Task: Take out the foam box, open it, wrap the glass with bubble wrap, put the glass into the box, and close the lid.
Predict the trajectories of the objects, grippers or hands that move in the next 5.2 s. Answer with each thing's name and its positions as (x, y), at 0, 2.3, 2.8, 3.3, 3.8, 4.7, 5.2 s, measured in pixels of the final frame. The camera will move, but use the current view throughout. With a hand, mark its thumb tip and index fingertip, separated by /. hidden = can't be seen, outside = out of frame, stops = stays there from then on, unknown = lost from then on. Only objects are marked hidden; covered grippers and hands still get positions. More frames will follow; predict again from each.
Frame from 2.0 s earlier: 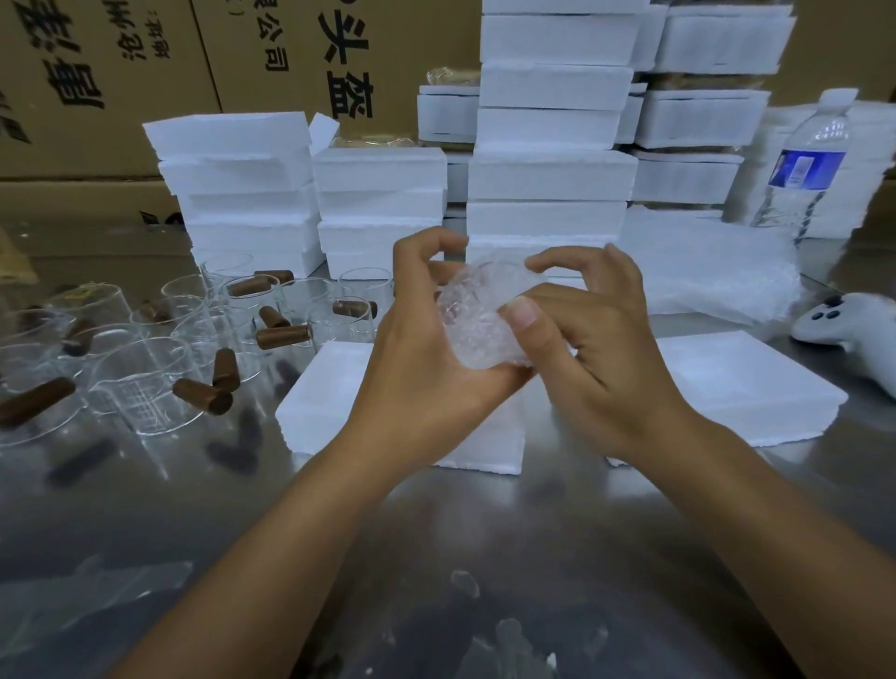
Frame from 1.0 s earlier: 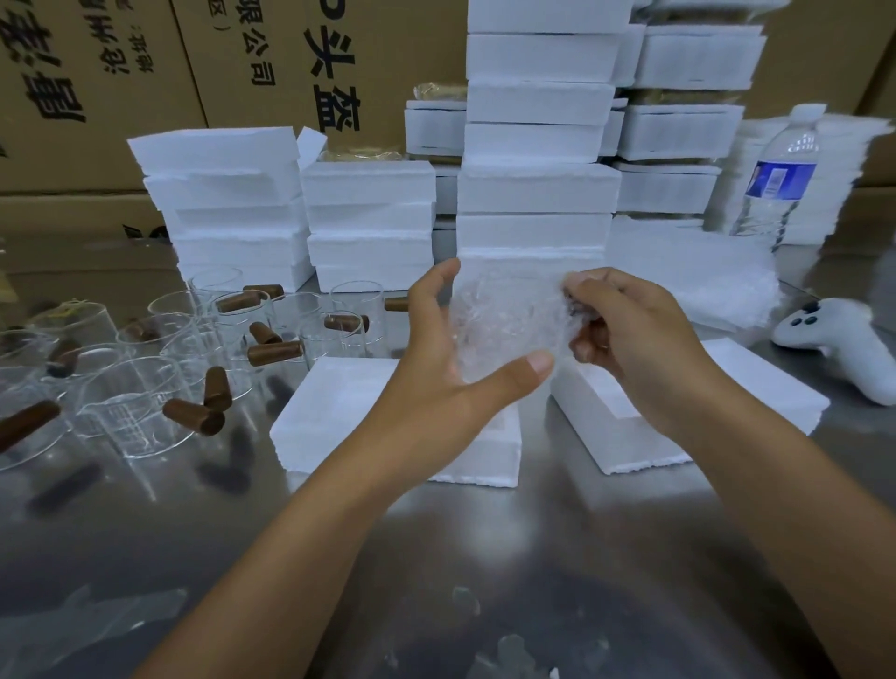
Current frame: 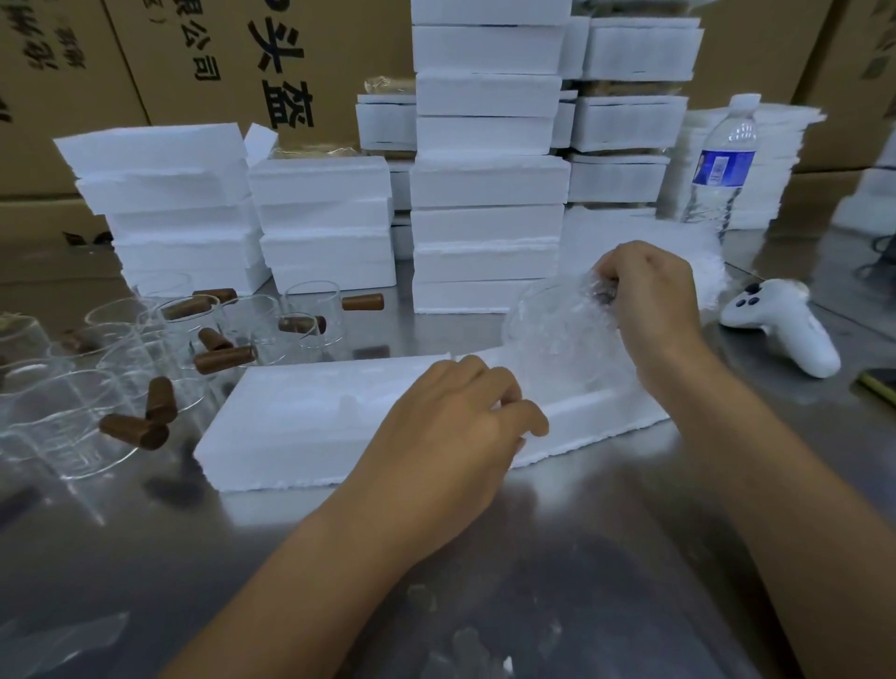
bubble-wrapped glass cup: (566, 336) (473, 379) (473, 379) hidden hidden hidden hidden
white foam box base: (574, 406) (502, 419) stops
white foam box lid: (333, 420) (429, 231) (487, 297) (518, 328) (516, 339) stops
left hand: (499, 447)/(529, 435) (307, 296)/(316, 272) (332, 310)/(361, 258) (391, 313)/(406, 322) (382, 318)/(412, 282) (394, 321)/(416, 290) (435, 332)/(438, 344)
right hand: (606, 270)/(589, 282) (606, 210)/(555, 239) (562, 248)/(548, 278) (572, 270)/(566, 295) (565, 289)/(558, 310) (558, 305)/(537, 307) (563, 314)/(558, 307)

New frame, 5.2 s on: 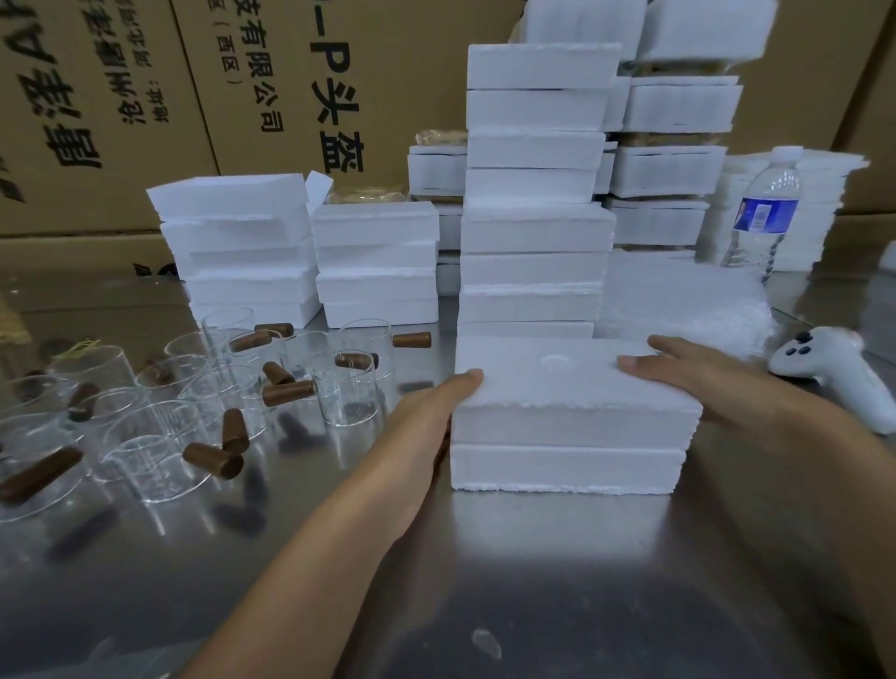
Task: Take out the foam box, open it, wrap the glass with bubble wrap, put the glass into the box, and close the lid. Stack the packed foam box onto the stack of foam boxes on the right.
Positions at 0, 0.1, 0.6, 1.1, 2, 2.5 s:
white foam box base: (567, 465) (572, 465) (543, 429) (578, 294) (540, 187) (548, 198)
white foam box lid: (574, 389) (577, 390) (551, 361) (593, 231) (545, 136) (547, 147)
left hand: (494, 378)/(491, 387) (487, 372)/(468, 379) (453, 374)/(437, 361) (437, 360)/(461, 361) (468, 377)/(487, 367) (475, 379)/(493, 369)
right hand: (619, 364)/(606, 353) (620, 364)/(609, 387) (620, 352)/(579, 357) (676, 231)/(648, 221) (582, 96)/(592, 131) (644, 97)/(647, 115)

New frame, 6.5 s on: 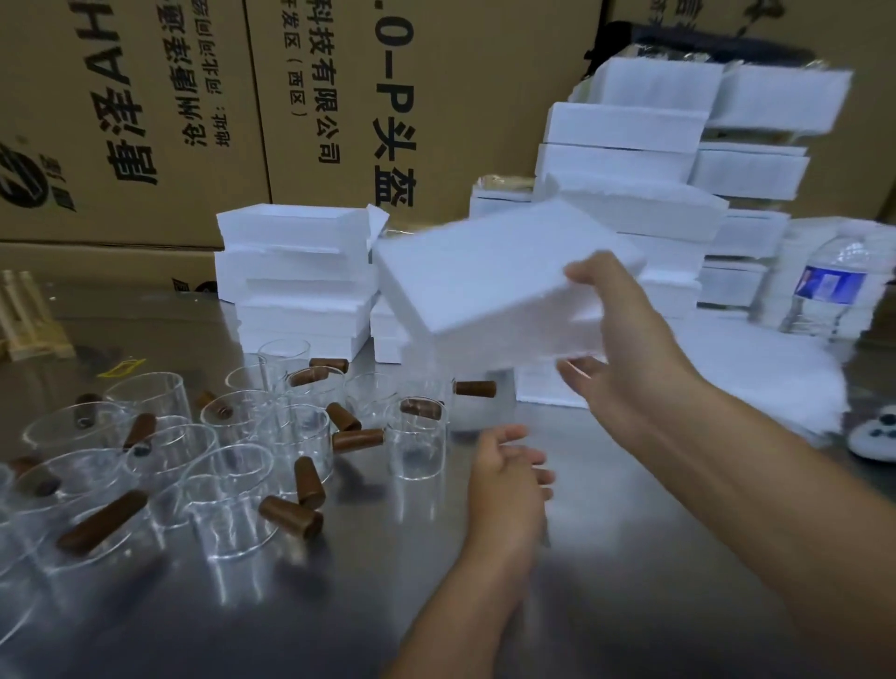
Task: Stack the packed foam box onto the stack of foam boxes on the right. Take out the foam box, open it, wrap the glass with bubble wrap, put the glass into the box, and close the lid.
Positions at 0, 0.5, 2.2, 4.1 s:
white foam box lid: hidden (671, 425) (641, 455) (592, 517)
white foam box base: hidden (664, 486) (822, 502) (822, 502)
glass cup with wooden handle: (416, 438) (416, 438) (416, 438) (491, 374)

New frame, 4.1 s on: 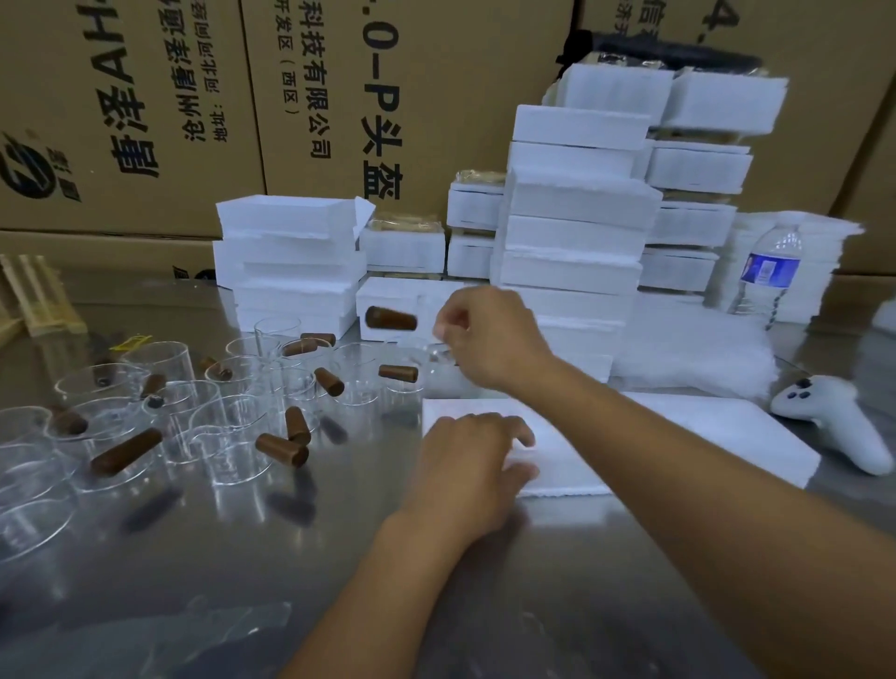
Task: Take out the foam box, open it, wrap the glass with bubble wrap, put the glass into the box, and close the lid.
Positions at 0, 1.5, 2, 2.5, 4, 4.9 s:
white foam box lid: (525, 445) (515, 462) stops
glass cup with wooden handle: (451, 336) (500, 343) (503, 344) (490, 341) (494, 344) (594, 334)
clear bubble wrap bag: (693, 343) (693, 343) (692, 334) (693, 310) (531, 429) (438, 436)
left hand: (528, 446)/(519, 430) (515, 344)/(489, 334) (519, 351)/(494, 335) (510, 343)/(485, 331) (531, 354)/(472, 307) (510, 417)/(499, 393)
right hand: (443, 329)/(433, 334) (674, 349)/(684, 330) (675, 352)/(677, 358) (734, 267)/(735, 271) (574, 374)/(601, 314) (627, 362)/(622, 355)

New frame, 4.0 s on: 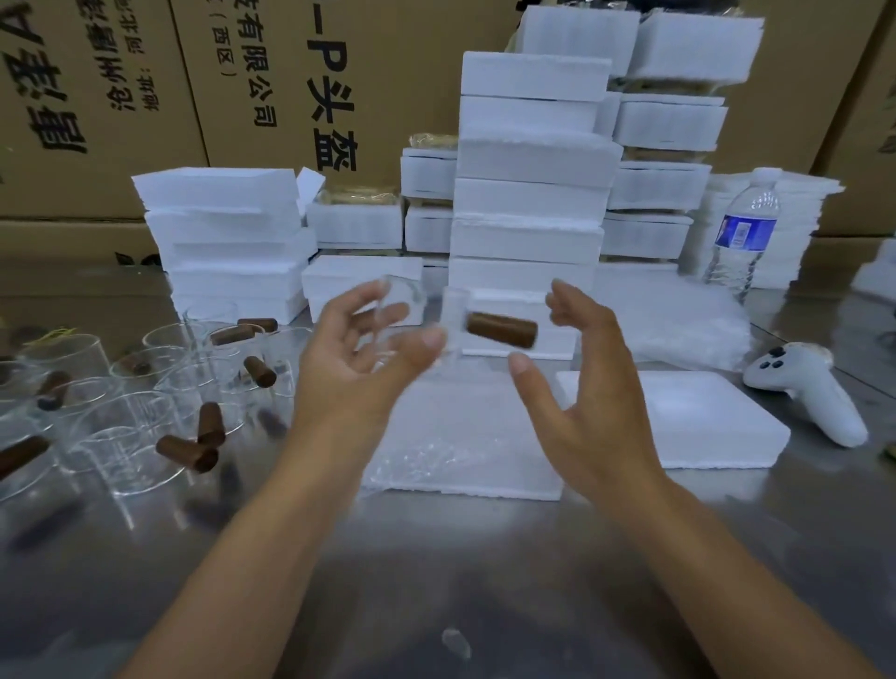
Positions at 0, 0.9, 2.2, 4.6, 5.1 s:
glass cup with wooden handle: (413, 322) (542, 307) (531, 302) (436, 342) (374, 339)
clear bubble wrap bag: (455, 420) (370, 429) (419, 397) (517, 401) (458, 319)
left hand: (447, 333)/(389, 280) (451, 404)/(444, 377) (401, 337)/(409, 357) (464, 368)/(441, 345) (369, 313)/(421, 307)
right hand: (510, 353)/(542, 283) (578, 337)/(572, 329) (562, 336)/(539, 338) unknown

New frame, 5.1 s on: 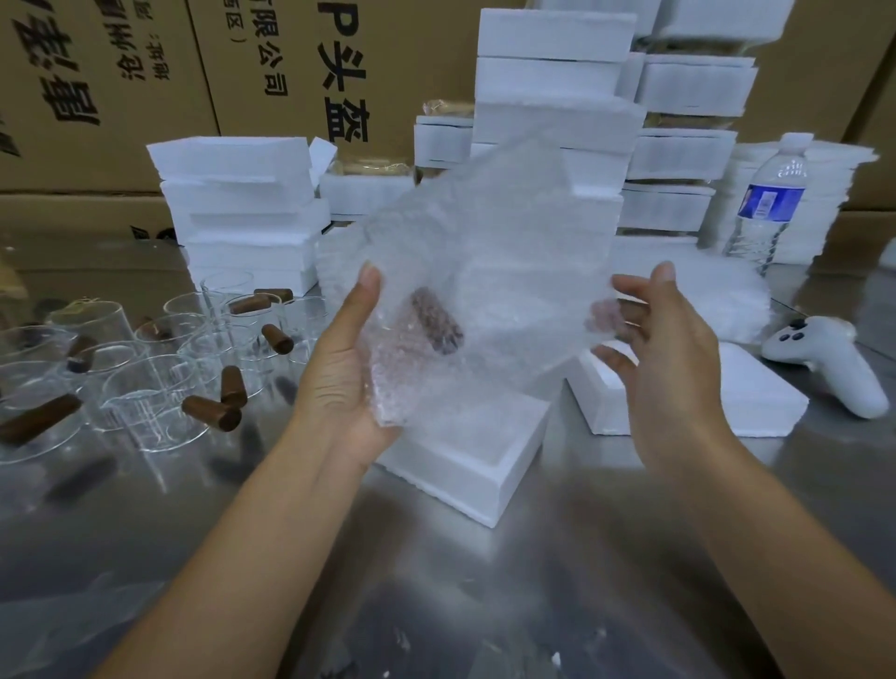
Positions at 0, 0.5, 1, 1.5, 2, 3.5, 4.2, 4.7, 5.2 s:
glass cup with wooden handle: (392, 301) (406, 301) (448, 315) (469, 327) (435, 305) (503, 358) (513, 373) (512, 369) (488, 337)
clear bubble wrap bag: (476, 280) (475, 277) (538, 270) (585, 288) (504, 241) (517, 329) (517, 366) (513, 364) (506, 337)
left hand: (387, 273)/(438, 271) (397, 271)/(442, 265) (436, 281)/(478, 273) (532, 362)/(511, 301) (463, 296)/(450, 266) (559, 399)/(526, 306) (563, 423)/(524, 312) (551, 413)/(512, 302) (533, 358)/(458, 273)
right hand: (661, 258)/(605, 280) (543, 309)/(548, 332) (630, 268)/(620, 272) (640, 263)/(587, 257) (572, 279)/(547, 299) (539, 342)/(526, 360) (517, 341)/(538, 360) (527, 348)/(490, 386) (564, 303)/(549, 330)

